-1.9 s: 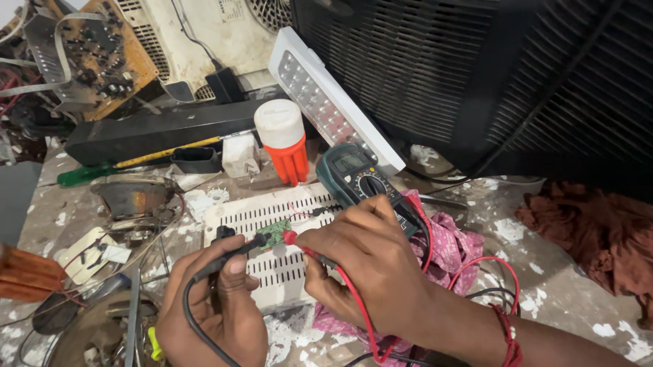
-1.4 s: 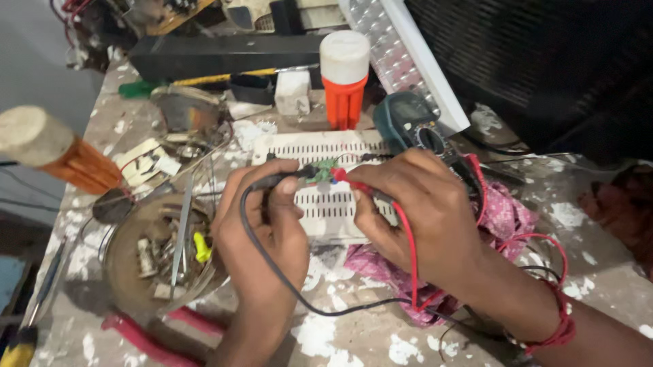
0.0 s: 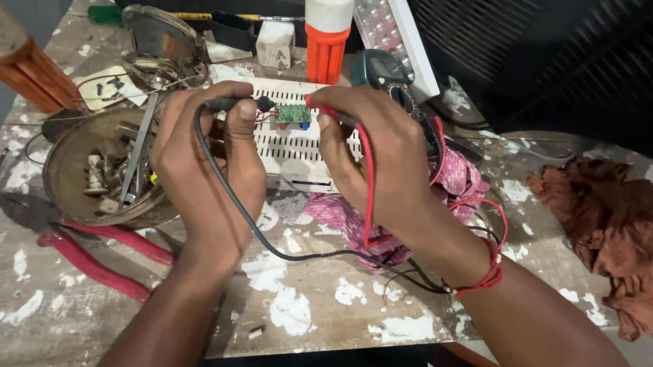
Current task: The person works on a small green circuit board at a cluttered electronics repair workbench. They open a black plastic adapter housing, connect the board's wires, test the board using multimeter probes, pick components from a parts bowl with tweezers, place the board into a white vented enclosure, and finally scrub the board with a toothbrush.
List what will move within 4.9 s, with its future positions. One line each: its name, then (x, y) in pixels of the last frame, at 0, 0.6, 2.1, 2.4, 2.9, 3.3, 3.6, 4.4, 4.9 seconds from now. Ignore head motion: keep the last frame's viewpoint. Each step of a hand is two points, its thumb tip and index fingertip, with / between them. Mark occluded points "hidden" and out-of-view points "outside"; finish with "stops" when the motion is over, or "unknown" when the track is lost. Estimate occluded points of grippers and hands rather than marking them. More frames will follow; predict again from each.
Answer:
red multimeter probe: (332, 111) (332, 91) (324, 67) (325, 84) (313, 90) stops
black multimeter probe: (240, 104) (234, 103) (236, 123) (241, 124) (238, 125) (233, 123) (231, 123) stops
left hand: (251, 97)/(245, 99) (239, 103)/(235, 85) (245, 118)/(237, 110) (249, 120)/(241, 111) (242, 119)/(237, 113) (236, 119)/(232, 113) (233, 118)/(232, 117) stops
right hand: (327, 117)/(322, 99) (327, 104)/(321, 83) (325, 63)/(315, 68) (322, 78)/(321, 85) (316, 87)/(314, 94) (314, 83)/(312, 91) stops

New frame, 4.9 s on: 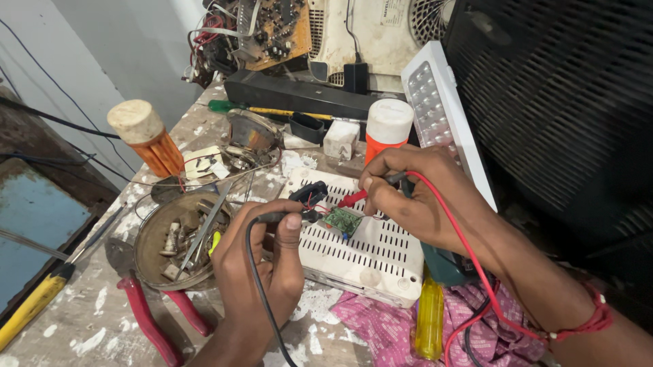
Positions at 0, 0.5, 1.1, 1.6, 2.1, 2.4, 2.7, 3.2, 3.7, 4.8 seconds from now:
red multimeter probe: (369, 191) (364, 192) (367, 193) (362, 185) (354, 187) (351, 188) (351, 189) (347, 185) stops
black multimeter probe: (287, 216) (287, 215) (287, 215) (273, 211) (277, 209) stops
left hand: (293, 211)/(295, 209) (293, 210)/(291, 208) (293, 211)/(292, 209) (278, 206)/(278, 202) (278, 205)/(278, 199) (280, 206)/(279, 196) stops
right hand: (372, 187)/(366, 191) (369, 190)/(364, 190) (364, 193)/(366, 195) (361, 186)/(359, 181) (354, 198)/(350, 182) (352, 202)/(347, 184) (350, 204)/(345, 184) (350, 202)/(340, 178) (351, 201)/(341, 181) (350, 208)/(338, 183)

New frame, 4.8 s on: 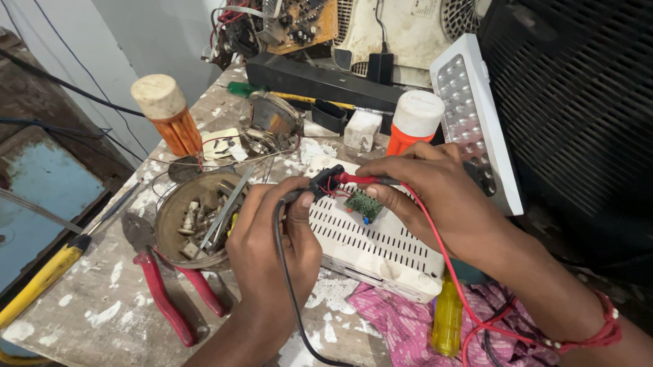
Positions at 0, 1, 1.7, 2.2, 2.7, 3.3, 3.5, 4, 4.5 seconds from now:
red multimeter probe: (367, 179) (384, 172) (420, 175) (401, 186) (398, 188) (397, 187) (396, 186) (392, 189) (392, 192)
black multimeter probe: (301, 194) (305, 198) (321, 207) (317, 212) stops
left hand: (305, 196)/(302, 182) (311, 200)/(307, 189) (330, 205)/(328, 197) (328, 212)/(321, 198) stops
right hand: (372, 199)/(361, 173) (387, 186)/(377, 163) (421, 183)/(417, 173) (403, 191)/(400, 182) (396, 199)/(392, 182) (393, 199)/(390, 182) (392, 198)/(390, 179) (390, 204)/(386, 184) (387, 208)/(383, 187)

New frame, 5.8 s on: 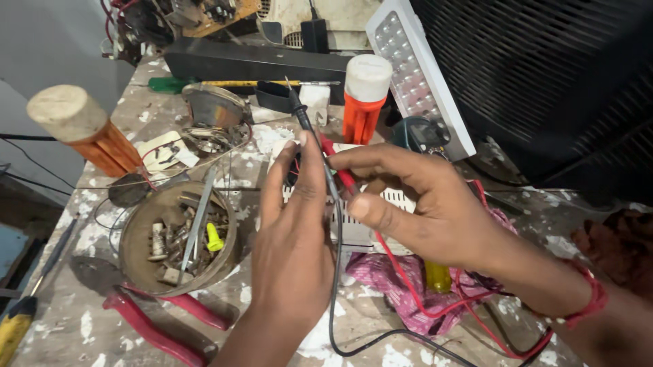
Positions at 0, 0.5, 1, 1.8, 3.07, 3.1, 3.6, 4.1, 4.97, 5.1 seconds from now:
red multimeter probe: (339, 168) (387, 154) (379, 155) (432, 150) (522, 230) stops
black multimeter probe: (305, 122) (352, 150) (366, 165) (413, 155) (507, 227) (507, 227) (523, 202) (513, 194) stops
small green circuit board with wires: (342, 173) (342, 173) (342, 173) (342, 173) (342, 173) (342, 173) (342, 173) (342, 173) (358, 164) (362, 160)
left hand: (306, 229)/(301, 136) (330, 212)/(296, 159) (365, 205)/(347, 150) (363, 168)/(402, 130) (398, 177)/(401, 142) (395, 177)/(398, 142) (344, 146)/(357, 116) (309, 142)/(322, 104) (345, 193)/(349, 153) (347, 188)/(350, 149)
right hand: (352, 207)/(333, 159) (392, 164)/(382, 144) (401, 174)/(381, 145) (434, 172)/(435, 137) (558, 258)/(563, 245) (556, 258)/(561, 246) (517, 210)/(521, 196) (373, 183)/(365, 153) (394, 188)/(387, 177) (396, 192)/(386, 178)

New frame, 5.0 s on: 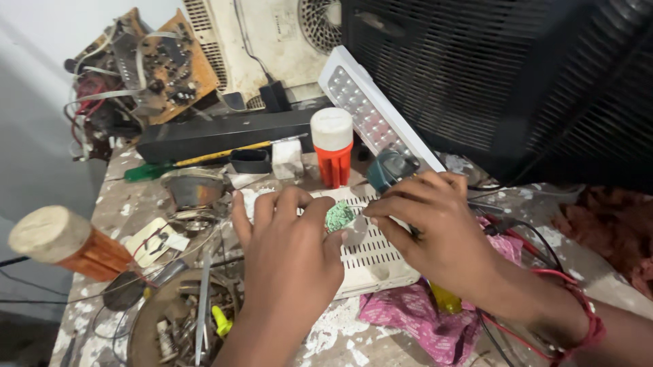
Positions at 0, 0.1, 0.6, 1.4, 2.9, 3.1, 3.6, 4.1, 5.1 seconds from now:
small green circuit board with wires: (339, 215) (340, 213) (345, 217) (347, 216) hidden hidden (367, 242) (356, 231) hidden
metal tweezers: (203, 304) (203, 304) (203, 304) (203, 304) (203, 304) (203, 304) (203, 304) (203, 304) (234, 281)
left hand: (335, 239)/(330, 200) (335, 234)/(329, 197) (329, 242)/(338, 201) (332, 246)/(337, 198) (363, 234)/(366, 208) (370, 234)/(367, 213) (348, 212)/(344, 194) (59, 254)/(6, 221) (172, 295)/(167, 285)
right hand: (379, 222)/(370, 213) (383, 225)/(369, 215) (378, 220)/(371, 207) (376, 222)/(380, 214) (385, 230)/(387, 216) (382, 233)/(387, 216) (381, 226)/(387, 217) (390, 218)/(387, 204) (269, 266)/(250, 254)

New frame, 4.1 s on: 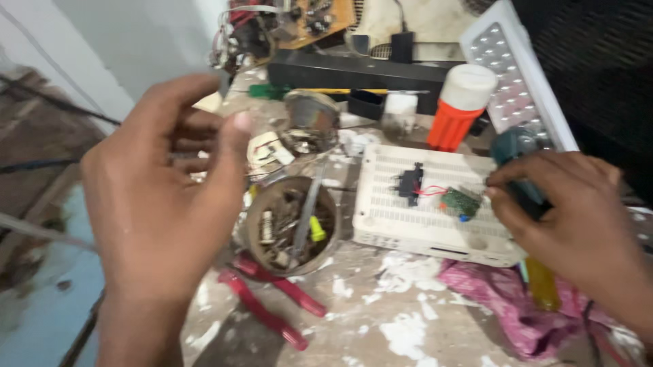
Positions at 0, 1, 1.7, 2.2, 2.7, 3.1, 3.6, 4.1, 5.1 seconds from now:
metal tweezers: (308, 212) (331, 208) (322, 209) (309, 191) (295, 188) (299, 182) (299, 181) (311, 183) (336, 182)
left hand: (245, 118)/(216, 78) (280, 198)/(275, 191) (289, 192)/(282, 187) (287, 187)/(281, 188) (282, 174)/(283, 181) (276, 184)/(280, 190) (280, 180)/(283, 182) (246, 175)/(247, 155) (227, 172)/(236, 180)
right hand: (499, 201)/(501, 186) (358, 208)/(342, 192) (333, 229)/(332, 205) (338, 208)/(344, 204) (309, 209)/(315, 191) (313, 190)/(322, 198) (316, 191)/(327, 213) (338, 184)/(324, 214) (345, 200)/(342, 197)

